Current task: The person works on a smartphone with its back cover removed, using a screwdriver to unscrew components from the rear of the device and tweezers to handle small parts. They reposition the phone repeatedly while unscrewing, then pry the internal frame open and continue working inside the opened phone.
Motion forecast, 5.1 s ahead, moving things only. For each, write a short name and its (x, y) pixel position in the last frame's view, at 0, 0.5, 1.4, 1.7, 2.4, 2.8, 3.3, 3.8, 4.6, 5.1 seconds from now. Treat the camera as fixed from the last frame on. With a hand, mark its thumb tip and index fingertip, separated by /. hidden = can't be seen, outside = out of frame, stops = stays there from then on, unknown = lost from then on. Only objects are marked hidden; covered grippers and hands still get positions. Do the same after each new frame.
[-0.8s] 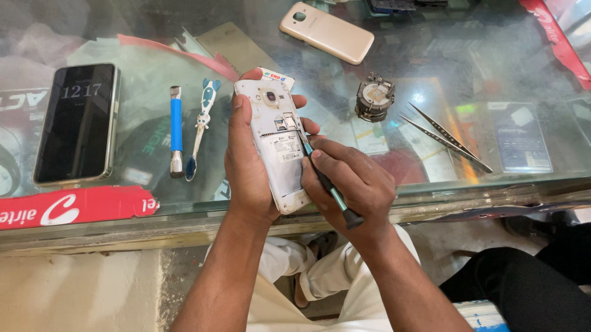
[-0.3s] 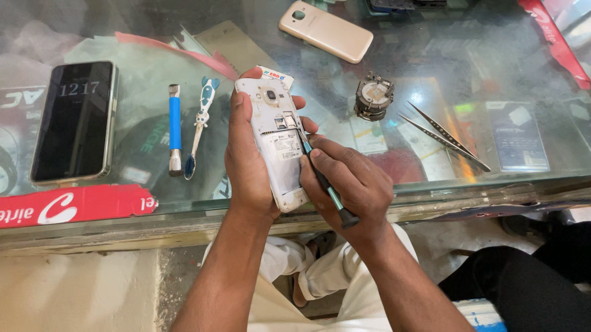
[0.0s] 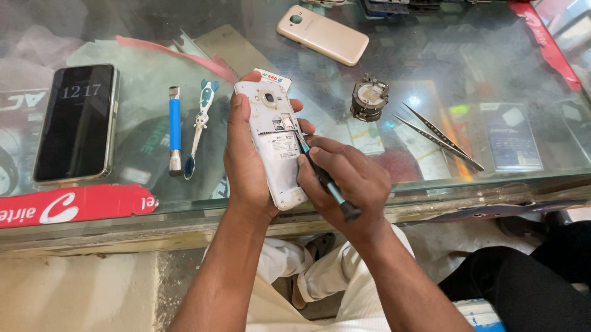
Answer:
white smartphone without back cover: (274, 142) (273, 140) (278, 137) (273, 137) (268, 134) (270, 134) (269, 136) (273, 134) (279, 128) (292, 115)
black and teal screwdriver: (325, 177) (407, 174) (367, 232) (377, 231) (380, 220) (378, 230) (369, 237) (360, 223) (388, 197) (396, 195)
left hand: (233, 98)/(261, 77) (225, 105)/(256, 83) (218, 100)/(255, 78) (212, 101)/(236, 76) (228, 105)/(222, 70) (228, 102)/(221, 73) (229, 103)/(220, 77) (234, 102)/(226, 74) (249, 96)/(239, 65) (302, 140)/(243, 53)
right hand: (307, 158)/(317, 152) (376, 166)/(374, 151) (313, 212)/(325, 202) (319, 207)/(334, 202) (322, 201)/(340, 196) (321, 189)/(345, 193) (323, 183)/(346, 197) (331, 181)/(332, 180) (321, 181)/(361, 182) (332, 170)/(369, 183)

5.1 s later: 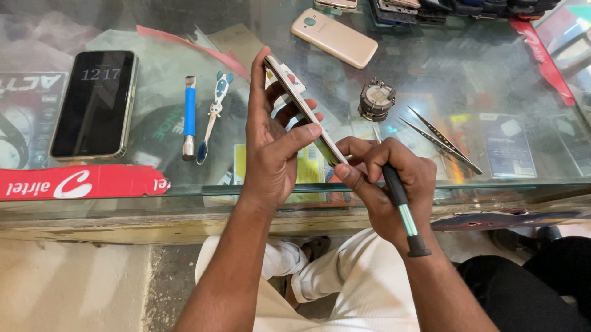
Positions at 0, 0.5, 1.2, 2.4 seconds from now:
black and teal screwdriver: (396, 189) (392, 191) (394, 178) (385, 183)
left hand: (314, 134)/(264, 52) (312, 130)/(270, 50) (301, 111)/(274, 55) (287, 97)/(268, 75)
right hand: (338, 164)/(372, 177) (343, 165)/(375, 172) (347, 160)/(375, 160) (349, 160)/(369, 164)

